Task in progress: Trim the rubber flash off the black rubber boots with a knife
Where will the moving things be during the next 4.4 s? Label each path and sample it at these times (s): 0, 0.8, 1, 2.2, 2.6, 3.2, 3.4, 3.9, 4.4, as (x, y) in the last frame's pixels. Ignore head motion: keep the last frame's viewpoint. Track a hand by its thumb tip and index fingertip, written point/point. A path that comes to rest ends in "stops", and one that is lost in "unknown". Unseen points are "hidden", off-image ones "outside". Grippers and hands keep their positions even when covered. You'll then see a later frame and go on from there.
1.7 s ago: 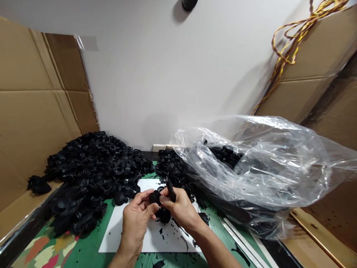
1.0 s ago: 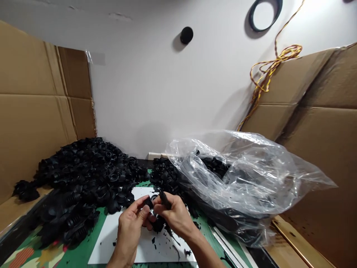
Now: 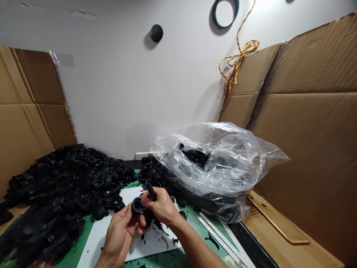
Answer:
black-handled trimming knife: (152, 192) (140, 214) (137, 215) (150, 196) (143, 209) (151, 197) (161, 190) (152, 199) (142, 205)
left hand: (137, 205)/(143, 206) (138, 204)/(137, 213) (138, 205)/(136, 210) (132, 200)/(137, 203) (132, 200)/(136, 202) (130, 199)/(137, 202) (130, 198)/(138, 202) (128, 198)/(136, 204) (131, 201)/(134, 210)
right hand: (141, 202)/(143, 202) (144, 220)/(141, 219) (142, 220)/(141, 216) (150, 205)/(148, 207) (143, 214)/(140, 218) (153, 203)/(151, 202) (154, 191)/(159, 199) (149, 201)/(151, 205) (139, 209)/(138, 217)

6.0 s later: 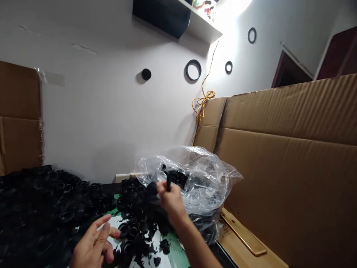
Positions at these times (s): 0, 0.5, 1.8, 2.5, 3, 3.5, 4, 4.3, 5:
black-handled trimming knife: (168, 183) (174, 169) (151, 206) (160, 208) (150, 215) (145, 218) (151, 205) (135, 220) (135, 219)
black ribbed rubber boot: (153, 191) (175, 180) hidden hidden hidden hidden hidden hidden hidden
black ribbed rubber boot: hidden hidden (135, 224) (124, 231) (123, 234) (121, 233) (119, 230) (122, 229) (122, 240)
left hand: (111, 222)/(111, 219) (121, 220)/(121, 221) (133, 222)/(130, 219) (127, 232)/(120, 238) (126, 232)/(120, 241) (126, 230)/(120, 242) (118, 229)/(117, 235) (122, 229)/(123, 232) (125, 238)/(127, 234)
right hand: (157, 184)/(156, 189) (175, 174)/(174, 174) (142, 208)/(138, 221) (151, 204)/(145, 219) (134, 222)/(135, 220) (137, 219)/(137, 226) (143, 211)/(139, 210) (131, 223)/(130, 233) (130, 227)/(132, 233)

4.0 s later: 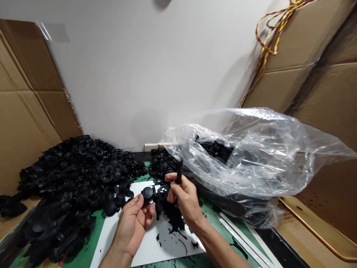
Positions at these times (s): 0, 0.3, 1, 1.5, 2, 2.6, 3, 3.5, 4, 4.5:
black-handled trimming knife: (179, 175) (162, 187) (163, 187) (177, 176) (176, 183) (167, 191) (155, 197) (173, 172) (159, 192) (177, 173)
black ribbed rubber boot: (147, 194) (151, 193) (151, 204) (149, 196) (144, 197) (152, 200) (146, 202) (137, 193) (145, 196) (149, 200)
left hand: (147, 193)/(146, 198) (150, 194)/(151, 195) (154, 202)/(155, 199) (152, 198)/(149, 185) (143, 190)/(145, 199) (159, 206)/(150, 190) (152, 205)/(151, 197) (142, 196)/(138, 185) (149, 202)/(146, 191) (151, 203)/(146, 197)
right hand: (171, 180)/(166, 179) (159, 190)/(159, 198) (158, 193)/(160, 199) (173, 178)/(175, 186) (169, 183)/(166, 184) (157, 196)/(155, 196) (157, 197)/(154, 203) (168, 172)/(171, 181) (155, 191)/(150, 193) (171, 176)/(171, 181)

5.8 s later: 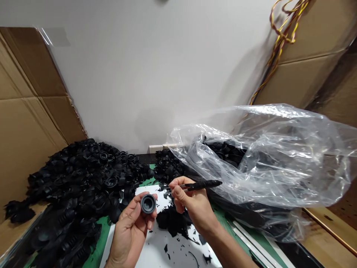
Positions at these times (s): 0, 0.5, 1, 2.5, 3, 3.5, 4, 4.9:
black-handled trimming knife: (196, 185) (192, 192) (189, 197) (183, 199) (172, 211) (182, 193) stops
black ribbed rubber boot: (148, 204) (152, 206) (158, 208) (155, 210) (142, 203) (149, 207) (156, 209) (150, 205)
left hand: (141, 200)/(146, 195) (148, 201)/(150, 197) (154, 205)/(156, 201) (153, 203)/(155, 205) (140, 197)/(138, 198) (148, 201)/(147, 201) (154, 205)/(153, 202) (149, 201)/(147, 200)
right hand: (173, 184)/(172, 188) (167, 195)/(166, 194) (162, 202)/(163, 203) (162, 202)/(160, 203) (165, 240)/(161, 239) (163, 199)/(163, 199) (162, 198)/(163, 201) (163, 202)/(160, 203)

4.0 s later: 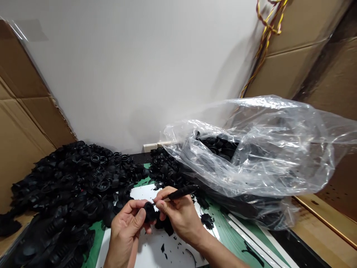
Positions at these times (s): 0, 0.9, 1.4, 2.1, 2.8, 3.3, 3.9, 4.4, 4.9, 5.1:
black-handled trimming knife: (176, 194) (173, 194) (173, 192) (170, 197) (167, 198) (175, 196) (172, 196) (166, 199) (165, 194) (166, 191)
black ribbed rubber boot: (150, 211) (144, 208) (145, 207) (140, 206) (140, 208) (142, 209) (147, 212) (140, 206) (147, 208) (148, 209)
left hand: (147, 207)/(146, 204) (141, 204)/(141, 203) (145, 208)/(142, 203) (137, 204)/(138, 202) (135, 204)/(137, 201) (139, 203)/(140, 202) (144, 208)/(142, 203) (136, 203)/(136, 200) (139, 203)/(144, 198) (144, 205)/(144, 203)
right hand: (155, 200)/(157, 203) (155, 204)/(153, 205) (155, 201)/(152, 207) (156, 206)/(159, 213) (148, 210)/(149, 219) (156, 207)/(154, 205) (151, 205)/(156, 213) (151, 224)/(153, 226) (150, 201)/(152, 208) (151, 203)/(153, 208)

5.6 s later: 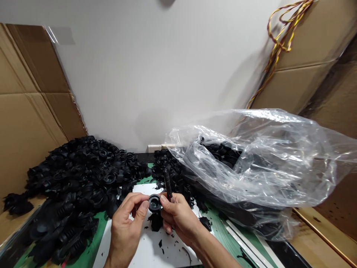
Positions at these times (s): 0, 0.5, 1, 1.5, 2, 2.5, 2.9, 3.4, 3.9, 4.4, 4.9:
black-handled trimming knife: (168, 188) (162, 193) (167, 189) (164, 190) (172, 185) (169, 184) (172, 184) (172, 189) (167, 190) (166, 189) (170, 186)
black ribbed rubber boot: (155, 203) (153, 208) (157, 211) (156, 207) (165, 204) (158, 202) (160, 198) (155, 196) (156, 198) (156, 198) (161, 198)
left hand: (148, 202)/(150, 199) (152, 204)/(151, 209) (151, 204)/(154, 206) (148, 203)/(154, 206) (149, 206)/(155, 212) (147, 198)/(146, 204) (156, 207)/(161, 207) (155, 202)/(157, 204) (153, 201)/(156, 210) stops
right hand: (158, 194)/(161, 204) (150, 205)/(149, 208) (159, 202)/(162, 211) (156, 201)/(160, 209) (165, 196)/(166, 203) (161, 194)/(165, 202) (163, 190)/(160, 197) (157, 197)/(157, 193) (160, 203)/(155, 195) (156, 199)/(154, 194) (161, 194)/(152, 194)

